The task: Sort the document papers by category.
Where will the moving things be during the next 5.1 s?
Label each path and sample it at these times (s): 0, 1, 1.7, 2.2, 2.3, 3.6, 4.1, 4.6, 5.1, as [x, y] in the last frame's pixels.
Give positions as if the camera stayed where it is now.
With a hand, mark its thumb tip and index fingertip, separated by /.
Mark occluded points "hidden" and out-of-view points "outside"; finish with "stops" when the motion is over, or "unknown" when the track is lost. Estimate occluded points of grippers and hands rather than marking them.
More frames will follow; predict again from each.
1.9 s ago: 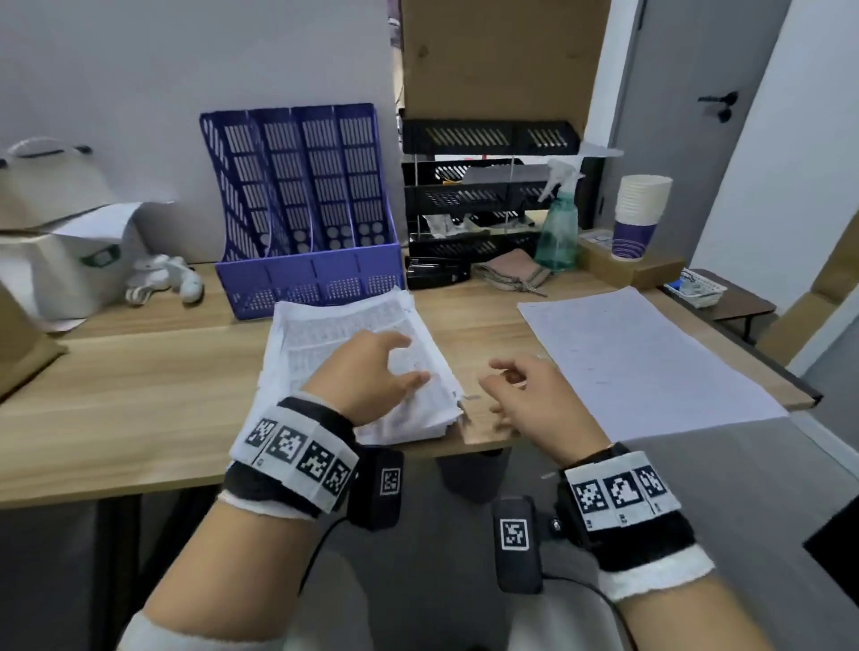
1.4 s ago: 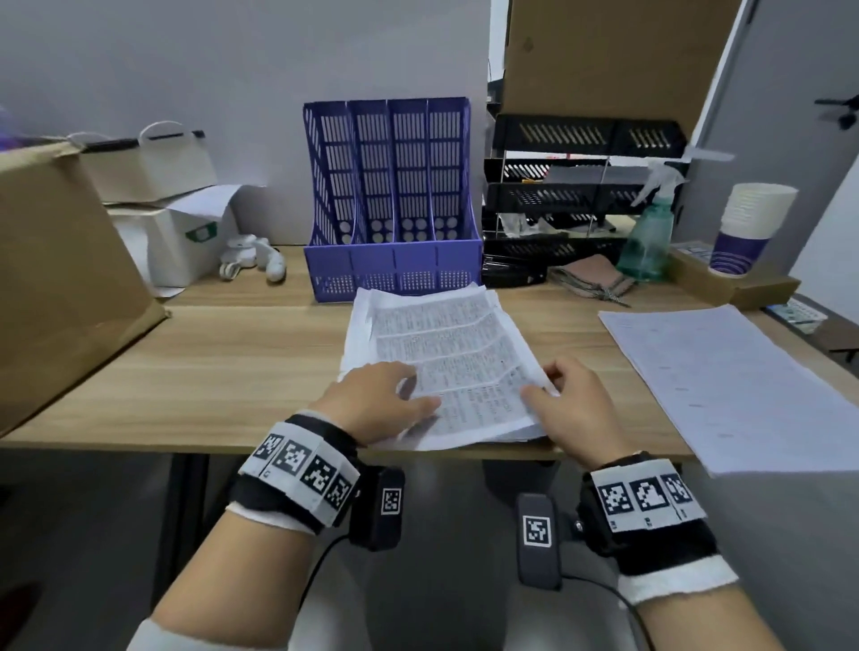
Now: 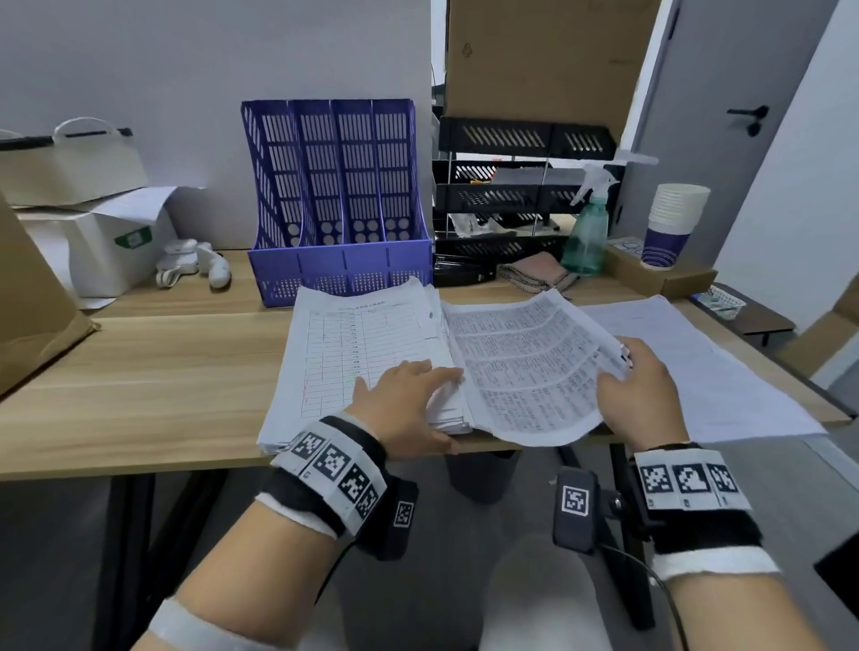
sheets with printed table: [356, 352] [341, 363] [440, 271] [595, 308] [582, 314] [645, 342] stops
black-striped sheets with curled corner: hidden hidden hidden hidden hidden [343, 368] [351, 363] [318, 350] [243, 339]
left hand: [460, 447]/[462, 367] [266, 392]/[248, 369] [379, 322]/[387, 305] [528, 328]/[531, 340] [517, 331]/[525, 336] [524, 329]/[517, 323] [291, 394]/[271, 400] [261, 376]/[261, 373] [147, 391]/[154, 387]
right hand: [614, 375]/[605, 347] [392, 390]/[415, 357] [481, 316]/[463, 331] [634, 369]/[620, 350] [629, 375]/[608, 354] [708, 357]/[750, 366] [419, 377]/[435, 388] [392, 354]/[396, 383] [336, 364]/[362, 343]

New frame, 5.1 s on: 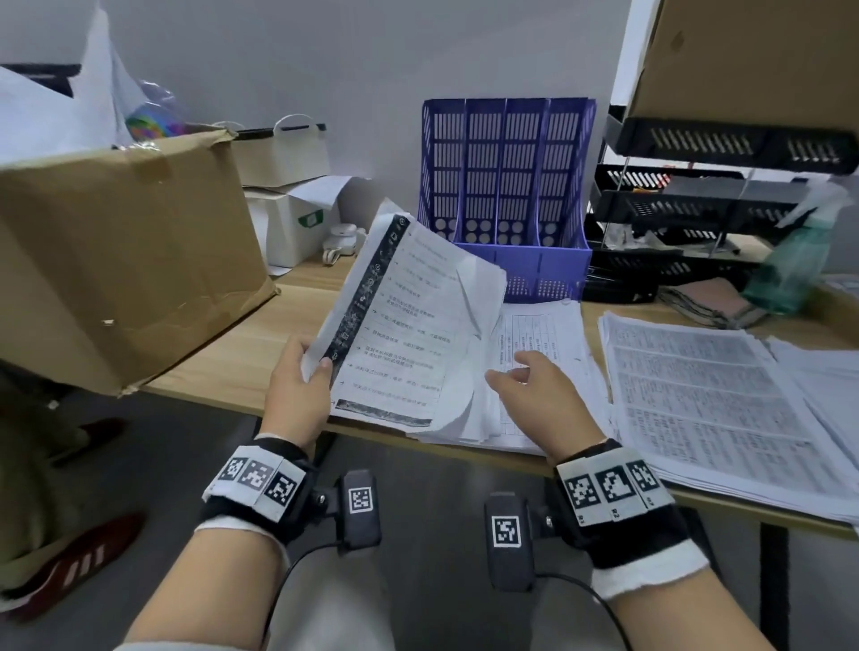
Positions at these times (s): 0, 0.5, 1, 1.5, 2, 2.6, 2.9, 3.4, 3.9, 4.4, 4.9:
black-striped sheets with curled corner: [407, 326] [429, 348] [366, 337] [287, 339] [280, 341] stops
worksheets with small pictures: hidden hidden [491, 357] [428, 347] [480, 337] [773, 378] [771, 412] stops
sheets with blue drawing: hidden hidden hidden hidden hidden [566, 386] [566, 386] [533, 380] [528, 376] [559, 363] [677, 351]
left hand: [325, 357]/[330, 355] [351, 363]/[353, 367] [278, 353]/[279, 357] [301, 353]/[298, 329] [378, 353]/[377, 353] [615, 375]/[607, 358] [536, 368]/[528, 348] [448, 390]/[426, 377] [447, 389]/[427, 364] [471, 374]/[443, 351] [581, 371]/[586, 346]
right hand: [492, 367]/[513, 349] [510, 363]/[513, 385] [534, 356]/[539, 360] [515, 377]/[514, 355] [571, 379]/[556, 354] [818, 451]/[810, 409] [836, 437]/outside [571, 426]/[607, 438] [592, 405]/[593, 399] [663, 388]/[651, 386] [706, 392]/[699, 384]

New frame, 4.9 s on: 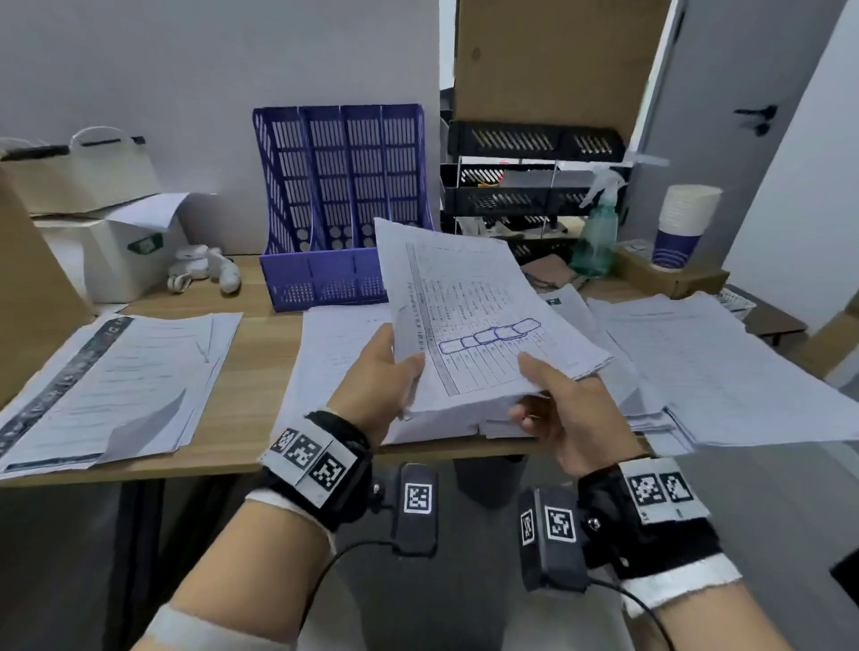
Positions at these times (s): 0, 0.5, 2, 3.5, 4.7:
sheets with blue drawing: [476, 322] [557, 352] stops
text sheets with handwritten margin marks: [336, 356] [336, 356] [360, 380] [371, 320] [313, 380]
left hand: [423, 356]/[426, 332] [462, 360]/[460, 357] [309, 381]/[284, 368] [184, 384]/[179, 379] [238, 425]/[245, 435]
right hand: [520, 353]/[518, 347] [590, 375]/[594, 367] [436, 403]/[458, 382] [474, 359]/[464, 339] [414, 376]/[408, 375]

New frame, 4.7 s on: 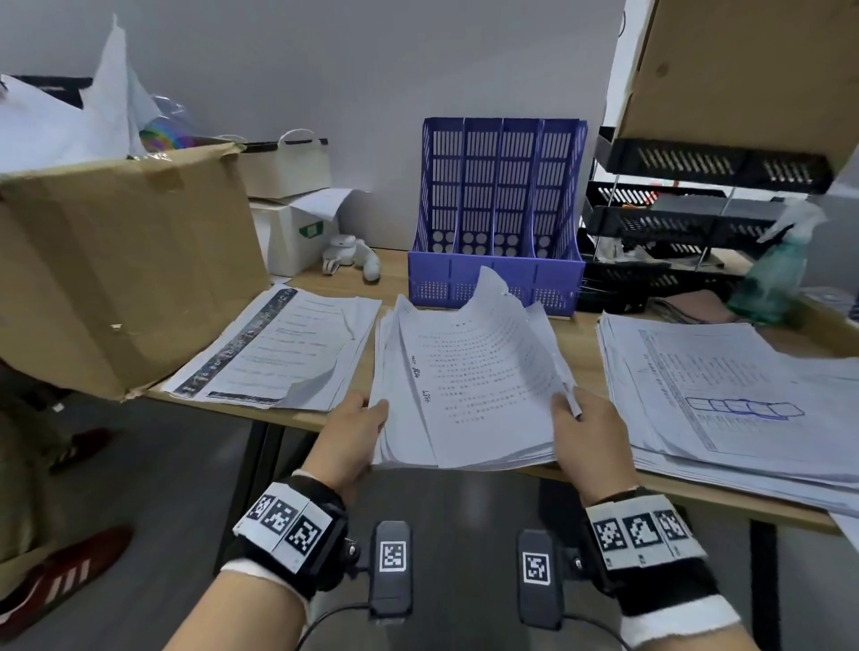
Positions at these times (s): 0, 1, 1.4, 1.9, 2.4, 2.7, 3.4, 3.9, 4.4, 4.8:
text sheets with handwritten margin marks: [483, 376] [543, 360] [513, 378] [514, 344] [560, 390] [559, 388] [556, 382] [490, 380] [456, 381] [456, 381]
title page sheets: hidden hidden hidden hidden [417, 389] [414, 388] [420, 395] [287, 333] [297, 393] [304, 396]
left hand: [387, 400]/[388, 411] [423, 362]/[388, 333] [453, 368]/[456, 373] [427, 373]/[450, 336] [412, 400]/[384, 377] [411, 415]/[404, 417] [397, 426]/[410, 410] [233, 403]/[236, 366] [260, 450]/[247, 433] [241, 421]/[261, 427]
right hand: [560, 393]/[549, 390] [626, 394]/[611, 395] [581, 399]/[575, 404] [570, 381]/[570, 388] [572, 415]/[569, 413] [577, 419]/[575, 422] [601, 410]/[598, 407] [541, 396]/[569, 394] [380, 377]/[399, 421] [400, 410]/[411, 415]

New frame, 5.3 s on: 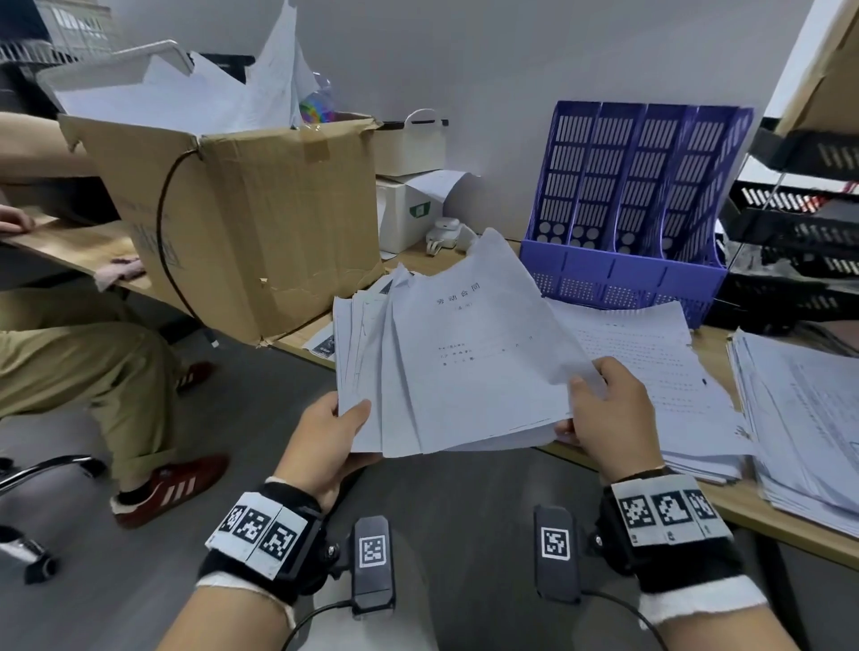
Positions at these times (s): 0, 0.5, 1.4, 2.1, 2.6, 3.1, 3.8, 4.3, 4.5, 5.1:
title page sheets: [481, 352] [496, 370] [618, 378] [659, 344] [659, 344] [659, 344] [659, 344] hidden hidden hidden
greyish sheet with paragraphs: hidden hidden [442, 363] [456, 306] [574, 363] [540, 385] [615, 368] [647, 349] stops
black-striped sheet: hidden hidden hidden hidden [462, 331] [472, 339] [438, 314] [494, 317] [493, 338] [546, 285]
left hand: [367, 399]/[376, 392] [362, 397]/[349, 367] [375, 402]/[386, 387] [384, 374]/[365, 351] [428, 404]/[442, 395] [464, 415]/[455, 398] [354, 365]/[347, 350] [393, 364]/[392, 351] [380, 382]/[398, 373] [333, 363]/[350, 352]
right hand: [580, 377]/[576, 386] [588, 407]/[578, 401] [689, 415]/[703, 390] [534, 354]/[537, 354] [662, 419]/[658, 437] [591, 419]/[612, 426] [666, 418]/[692, 401] [551, 375]/[537, 368] [573, 382]/[555, 399] [624, 364]/[608, 352]

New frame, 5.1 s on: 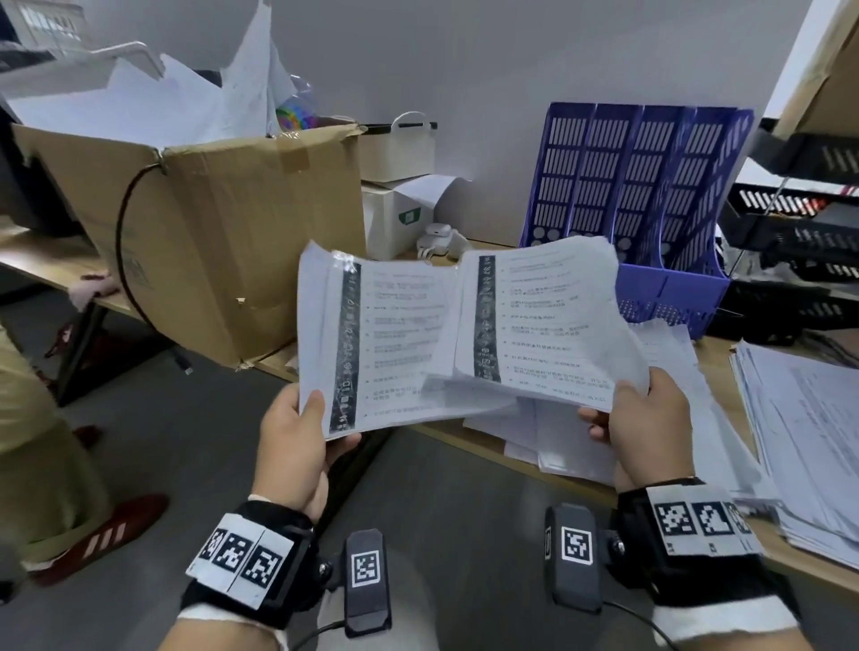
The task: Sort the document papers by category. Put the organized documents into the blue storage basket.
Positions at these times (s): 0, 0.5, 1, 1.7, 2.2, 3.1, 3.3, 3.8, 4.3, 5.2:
black-striped sheet: [548, 322] [490, 301] [400, 356] [376, 367] [376, 367] hidden hidden hidden hidden hidden
black-striped sheet: [389, 342] [348, 226] [366, 226] [477, 290] [502, 297] [403, 323] stops
paper stack with sparsely printed top page: hidden hidden hidden [353, 236] [324, 223] [629, 399] [617, 397] [621, 368] [658, 257] [596, 147]
left hand: [319, 391]/[337, 379] [258, 295]/[269, 274] [269, 296]/[279, 272] [312, 318]/[325, 310] [270, 294]/[281, 281] [565, 376]/[528, 329] [563, 362]/[530, 346] [560, 355]/[567, 333] [598, 241]/[564, 233] [542, 210]/[552, 208]
right hand: [629, 388]/[612, 375] [557, 384]/[546, 348] [471, 349]/[477, 340] [542, 349]/[521, 341] [555, 361]/[538, 334] [733, 390]/[745, 417] [716, 388]/[719, 395] [675, 390]/[678, 389] [722, 269]/[732, 255] [549, 168]/[586, 145]

